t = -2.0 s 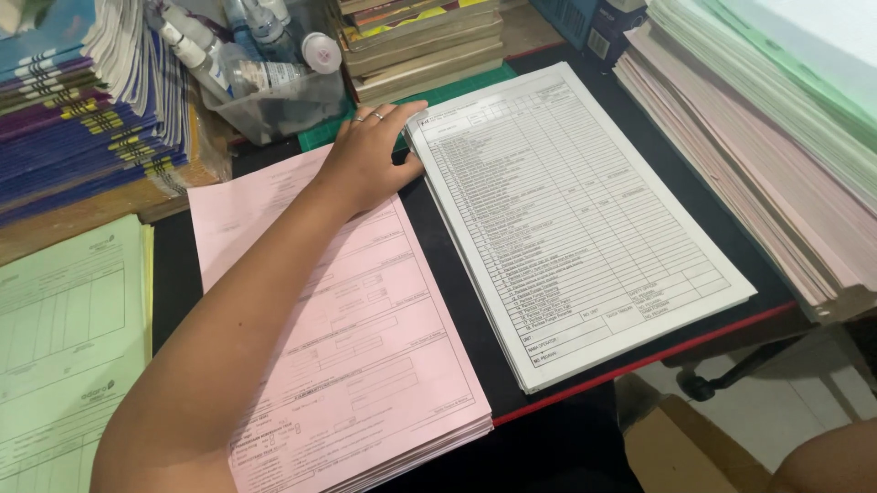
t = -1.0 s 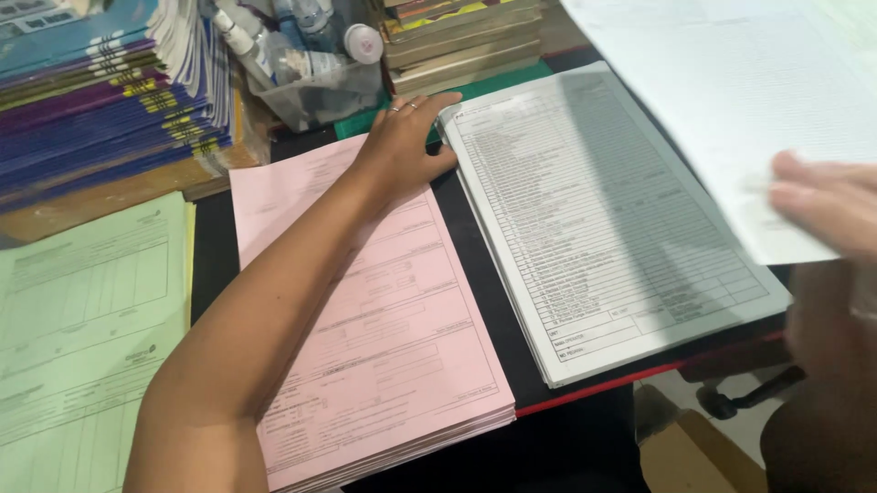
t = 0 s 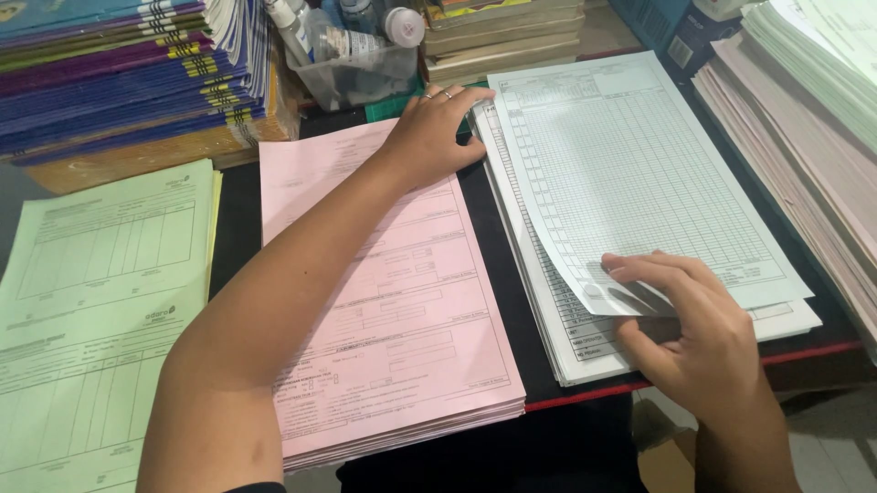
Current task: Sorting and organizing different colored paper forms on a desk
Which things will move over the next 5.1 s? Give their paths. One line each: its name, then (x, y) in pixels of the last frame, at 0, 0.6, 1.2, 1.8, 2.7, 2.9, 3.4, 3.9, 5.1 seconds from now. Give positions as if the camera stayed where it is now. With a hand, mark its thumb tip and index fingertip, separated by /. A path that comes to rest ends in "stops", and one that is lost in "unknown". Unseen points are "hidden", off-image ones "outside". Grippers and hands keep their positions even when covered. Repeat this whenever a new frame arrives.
pale blue grid form: (630, 181) (634, 178) (637, 201) (630, 212) (625, 215) (625, 215) (601, 225) stops
green two-table form: (850, 34) (850, 34) (850, 34) (850, 34) (850, 34) (850, 34) (850, 34) outside (94, 316)
left hand: (473, 141)/(493, 98) (469, 121)/(491, 92) (482, 122)/(491, 89) (482, 153)/(530, 53) (479, 140)/(496, 107) (475, 138)/(494, 112) (682, 98)/(730, 82) outside outside
right hand: (619, 314)/(614, 276) (668, 293)/(639, 262) (630, 352)/(601, 297) (703, 381)/(719, 231) (710, 362)/(710, 239) (709, 362)/(710, 239) (710, 353)/(739, 234) (706, 342)/(742, 238) (243, 288)/(226, 280)

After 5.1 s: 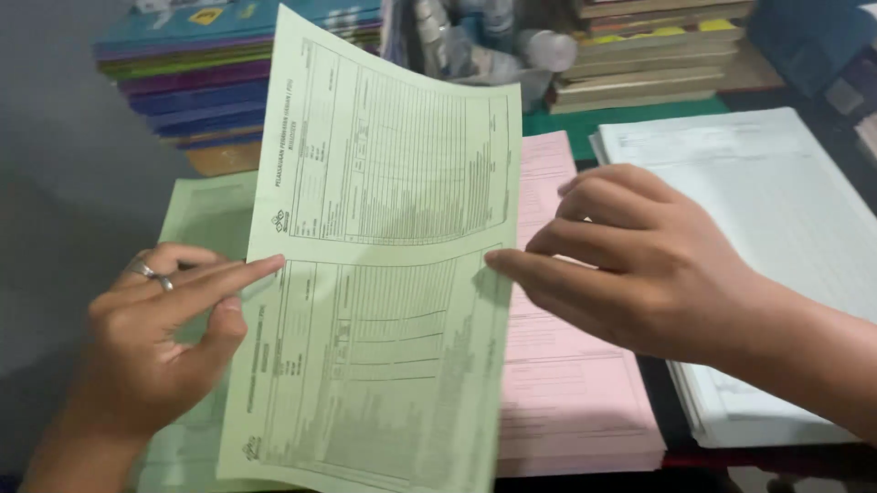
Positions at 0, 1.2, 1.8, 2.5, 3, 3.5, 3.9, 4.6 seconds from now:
green two-table form: (381, 260) (247, 266) (254, 276) (250, 283) (253, 279) (248, 281) (255, 285) (261, 286)
left hand: (238, 290)/(272, 260) (136, 374)/(136, 284) (170, 375)/(151, 304) (166, 238)/(161, 195) (219, 172)/(199, 147) (167, 319)/(131, 249) (137, 391)/(130, 327) (151, 379)/(144, 330)
right hand: (511, 269)/(503, 259) (361, 282)/(340, 278) (365, 283)/(347, 274) (367, 276)/(358, 254) (370, 273)/(355, 258) (373, 277)/(356, 255) stops

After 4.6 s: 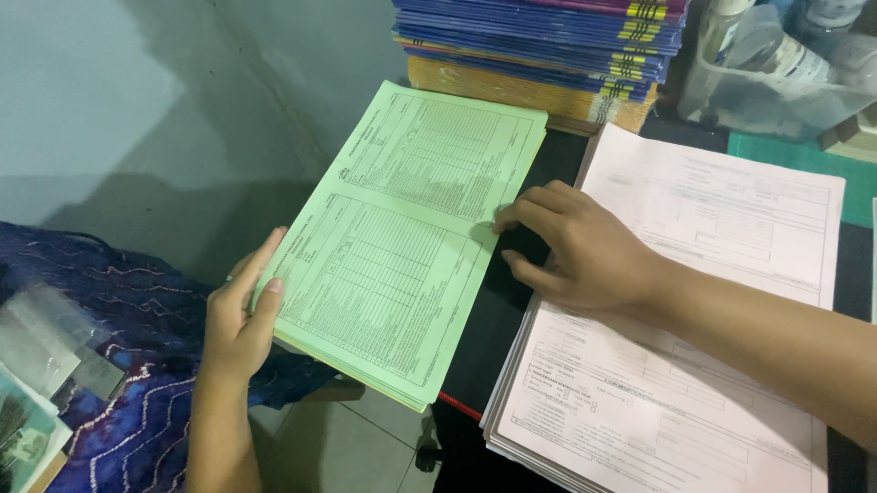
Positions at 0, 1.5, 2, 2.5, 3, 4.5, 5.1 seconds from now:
green two-table form: (406, 230) (410, 223) (407, 220) (650, 185) stops
left hand: (277, 282)/(280, 235) (270, 284)/(285, 236) (268, 262)/(288, 236) (285, 150)/(289, 124) (503, 285)/(559, 210) (539, 310)/(563, 248) outside
right hand: (507, 258)/(497, 228) (495, 282)/(497, 260) (504, 282)/(495, 263) (511, 283)/(533, 271) (623, 289)/(630, 266) outside outside

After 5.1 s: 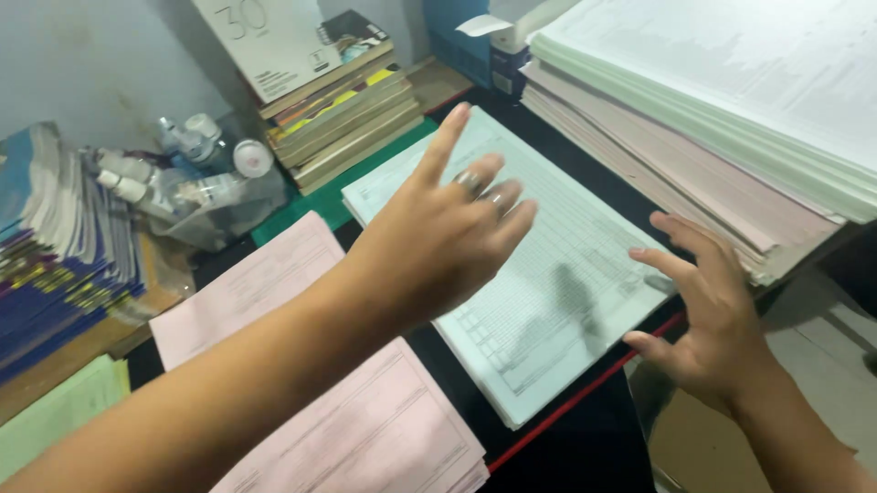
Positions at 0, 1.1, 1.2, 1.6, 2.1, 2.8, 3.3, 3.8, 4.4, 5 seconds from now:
white checklist form: (754, 68) (783, 79) (779, 80) (745, 110) (597, 204) (493, 243) (498, 242) (502, 242) (525, 240) (525, 240)
pale blue grid form: hidden hidden hidden (691, 77) (691, 77) (691, 77) (691, 77) (691, 77) (691, 77) (751, 73)
left hand: (504, 222)/(513, 215) (613, 68)/(617, 88) (606, 62)/(612, 80) (590, 82)/(603, 80) (415, 173)/(429, 202) (384, 274)/(372, 147) (389, 268)/(388, 152) (390, 266)/(384, 156) (395, 268)/(388, 152) (658, 105)/(700, 69)
right hand: (625, 339)/(634, 258) (633, 308)/(650, 252) (633, 308)/(651, 252) (621, 303)/(662, 252) (671, 319)/(726, 280) (638, 300)/(598, 290) (615, 359)/(599, 243) (615, 367)/(610, 247) (612, 356)/(612, 238) (605, 370)/(629, 246)

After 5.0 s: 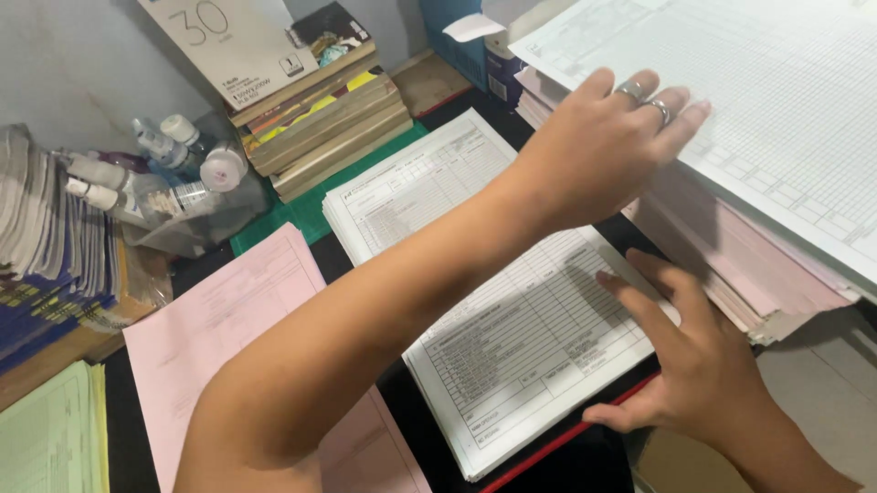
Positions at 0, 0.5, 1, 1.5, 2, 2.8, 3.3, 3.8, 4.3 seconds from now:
pale blue grid form: (761, 110) (741, 121) (612, 215) (485, 262) (483, 245) (466, 274) stops
left hand: (655, 134)/(705, 98) (636, 105)/(677, 96) (494, 178)/(517, 185) (361, 296)/(381, 152) (345, 287)/(361, 138) (358, 293)/(367, 153) (360, 291)/(370, 145) (360, 290)/(372, 152) (358, 290)/(370, 158)
right hand: (574, 417)/(611, 287) (607, 416)/(614, 295) (728, 360)/(760, 287) (609, 328)/(563, 309) (627, 308)/(563, 290) (582, 412)/(559, 277) (590, 403)/(569, 275) (601, 396)/(570, 281) (599, 392)/(568, 283)

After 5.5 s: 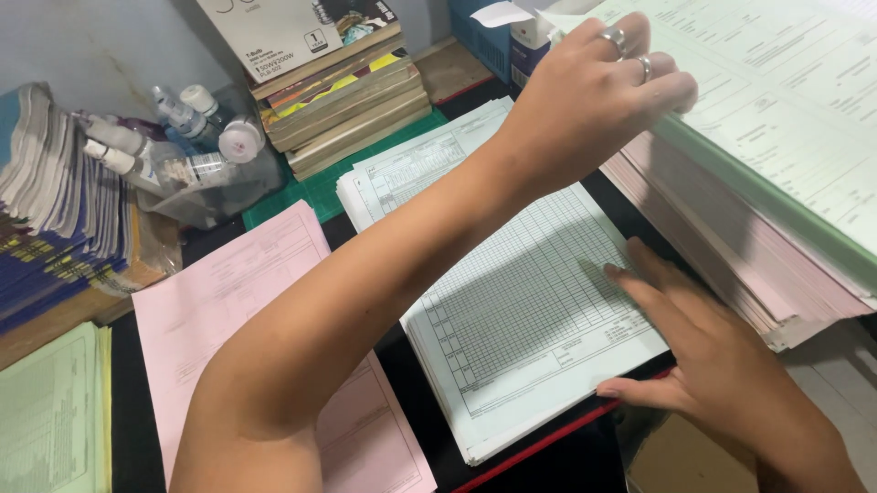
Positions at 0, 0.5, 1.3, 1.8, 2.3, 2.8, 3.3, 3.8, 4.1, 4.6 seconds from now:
green four-panel form: (767, 103) (329, 312) outside outside outside outside outside outside outside outside
left hand: (651, 70)/(666, 96) (243, 265)/(243, 260) outside outside outside outside outside outside outside outside
right hand: (602, 394)/(612, 275) (554, 360)/(632, 201) (36, 478)/(2, 383) (9, 490)/outside (50, 491)/(26, 487) outside (46, 492)/(23, 483) (41, 490)/(28, 475) (35, 491)/(25, 474) (43, 400)/(3, 385)

